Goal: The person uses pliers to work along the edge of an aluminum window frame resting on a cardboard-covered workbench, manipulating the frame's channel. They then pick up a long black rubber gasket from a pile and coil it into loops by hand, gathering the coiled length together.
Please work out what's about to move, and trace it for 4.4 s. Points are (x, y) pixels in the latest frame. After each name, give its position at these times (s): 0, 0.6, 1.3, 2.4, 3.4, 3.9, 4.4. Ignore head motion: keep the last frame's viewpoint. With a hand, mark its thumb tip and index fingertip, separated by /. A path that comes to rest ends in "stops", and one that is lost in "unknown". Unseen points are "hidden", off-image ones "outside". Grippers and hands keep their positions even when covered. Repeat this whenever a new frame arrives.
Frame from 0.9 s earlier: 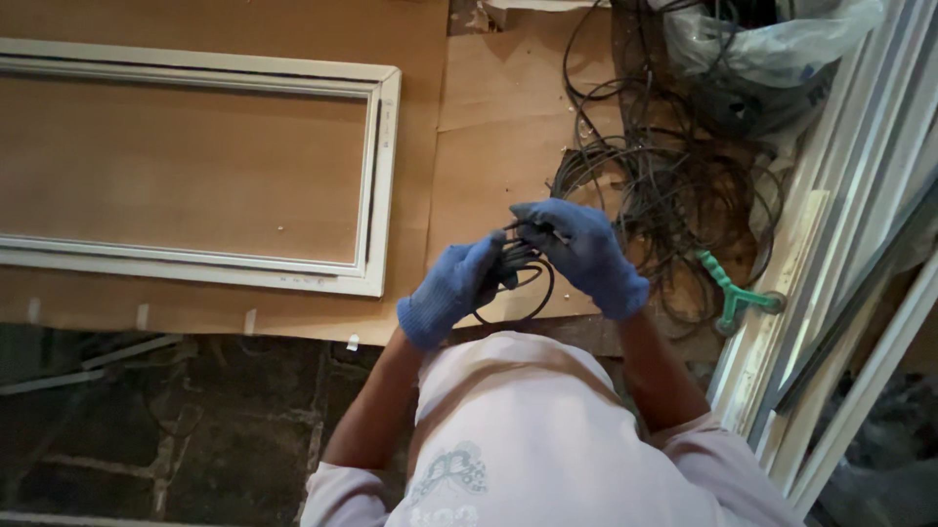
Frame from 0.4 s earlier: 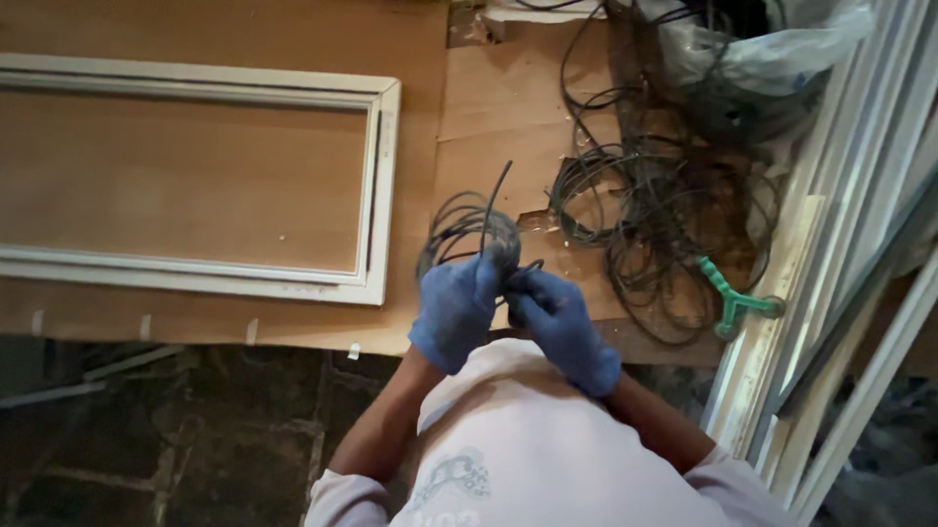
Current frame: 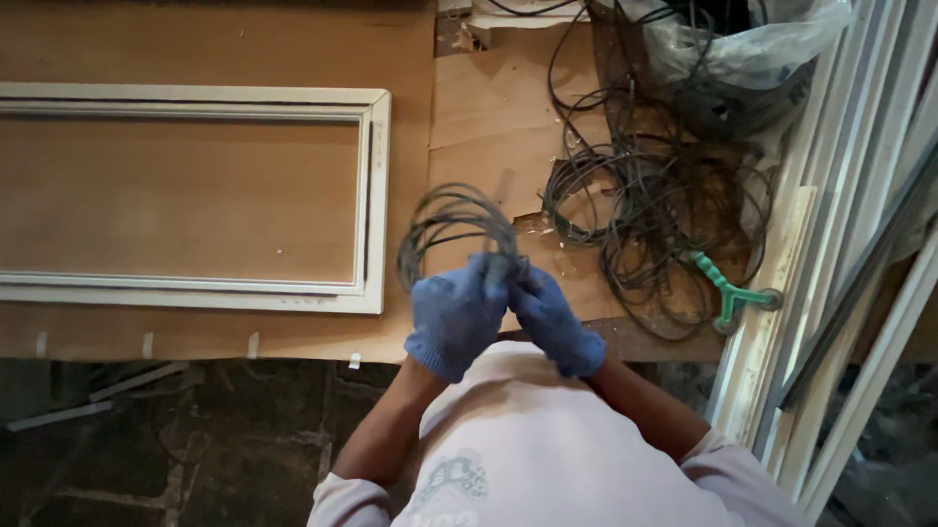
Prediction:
coiled black rubber gasket: (459, 237) (537, 270) (451, 254) (514, 314) (526, 309) (512, 300) (497, 321)
left hand: (503, 275)/(504, 269) (514, 276)/(518, 277) (489, 251)/(473, 264) (507, 296)/(509, 289) (525, 312)/(515, 302) (507, 294)/(503, 293) (498, 310)/(504, 316)
right hand: (503, 285)/(485, 267) (518, 284)/(516, 268) (505, 325)/(508, 310) (529, 291)/(526, 293) (534, 279)/(531, 283) (515, 299)/(513, 285) (501, 319)/(500, 305)

